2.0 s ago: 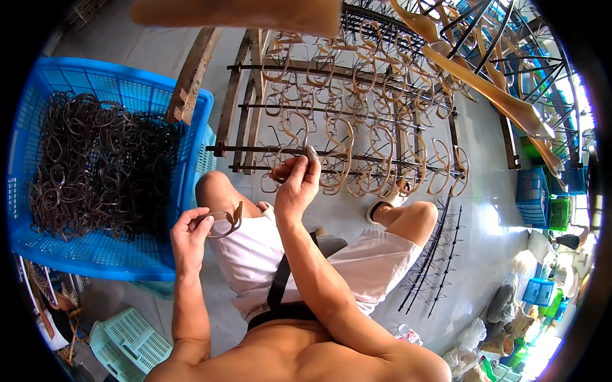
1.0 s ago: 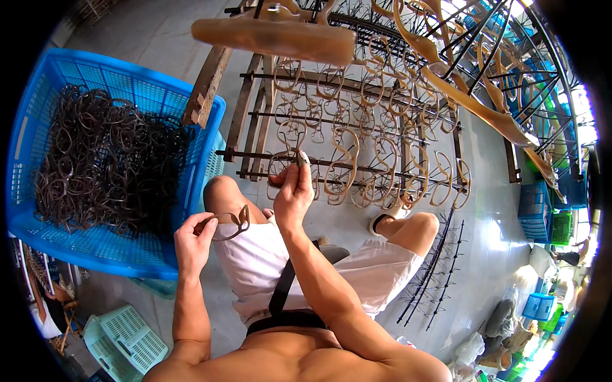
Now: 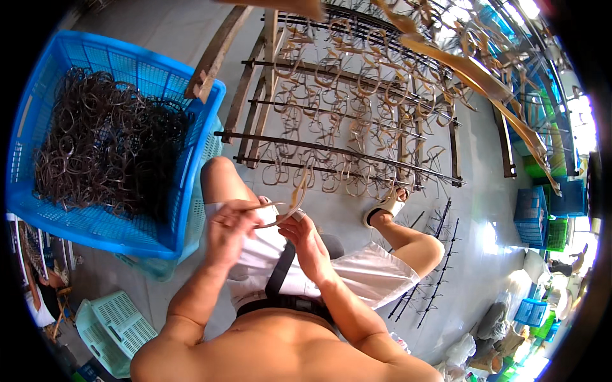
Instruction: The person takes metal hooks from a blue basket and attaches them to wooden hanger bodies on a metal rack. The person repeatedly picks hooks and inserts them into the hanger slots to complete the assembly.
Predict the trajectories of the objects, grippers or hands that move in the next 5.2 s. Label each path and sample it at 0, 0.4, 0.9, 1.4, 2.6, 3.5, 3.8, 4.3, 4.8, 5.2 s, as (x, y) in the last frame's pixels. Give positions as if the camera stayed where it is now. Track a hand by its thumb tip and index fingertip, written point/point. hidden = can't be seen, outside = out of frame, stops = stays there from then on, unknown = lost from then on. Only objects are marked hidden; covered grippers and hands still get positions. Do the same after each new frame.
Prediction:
brown eyeglass frame: (287, 205) (450, 212) (444, 175) stops
brown eyeglass frame: hidden hidden hidden hidden hidden (344, 211) (401, 187) (427, 168) (423, 162) (421, 163)
brown eyeglass frame: hidden hidden hidden hidden hidden (295, 219) (352, 226) (322, 198) (254, 167) (219, 152)
left hand: (255, 216)/(254, 208) (208, 172)/(202, 159) (156, 194)/(150, 194) (141, 176)/(145, 180) (150, 194)/(151, 189) (311, 203)/(313, 197) (360, 209)/(362, 202) (326, 197)/(336, 186) (219, 129)/(215, 127) (220, 118)/(217, 116)
right hand: (310, 229)/(291, 210) (457, 214)/(451, 207) (455, 184)/(450, 180) (455, 181)/(451, 176) (448, 176)/(443, 176) (374, 218)/(395, 181) (393, 210)/(391, 200) (431, 177)/(425, 173) (428, 169)/(423, 163) (423, 165)/(415, 163)

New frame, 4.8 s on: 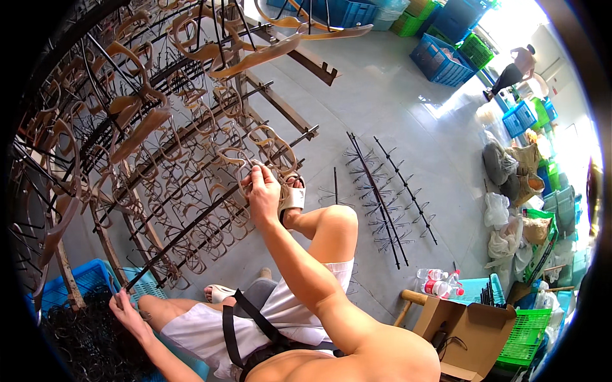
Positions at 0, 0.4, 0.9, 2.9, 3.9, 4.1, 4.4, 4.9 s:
brown eyeglass frame: (152, 298) (138, 299) (141, 301) (139, 301) (234, 177) (217, 189) (217, 198) (212, 197)
black metal rod with prongs: (220, 201) (217, 197) (220, 207) (216, 208) (216, 206) (214, 209) stops
left hand: (118, 292)/(118, 291) (117, 281)/(116, 280) (124, 284)/(121, 283) (126, 288)/(125, 286) (121, 287)/(120, 282) (125, 284)/(129, 280) (128, 288)/(130, 285) (129, 289)/(131, 286)
right hand: (256, 167)/(248, 166) (249, 169)/(243, 174) (246, 177)/(241, 176) (255, 171)/(249, 171) (249, 183)/(245, 191) (233, 194)/(231, 195) (231, 196)/(225, 201) (231, 195)/(223, 204)

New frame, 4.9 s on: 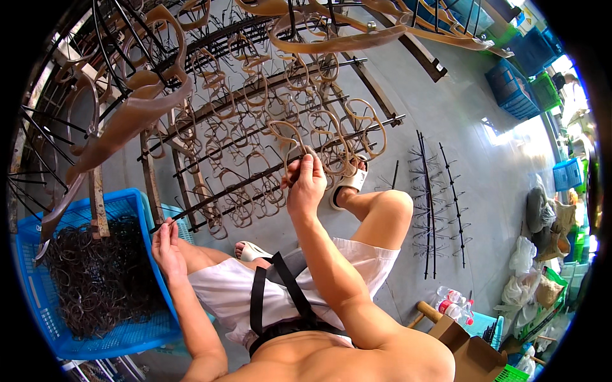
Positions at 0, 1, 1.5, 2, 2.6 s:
black metal rod with prongs: (275, 169) (271, 170) (262, 175) (236, 185) (236, 185)
left hand: (162, 227)/(166, 224) (165, 227)/(168, 223) (145, 236)/(149, 232) (159, 253)/(147, 252) (143, 272)/(131, 261)
right hand: (311, 156)/(300, 163) (295, 164)/(289, 165) (318, 164)/(312, 165) (263, 237)/(263, 238) (149, 260)/(151, 255)

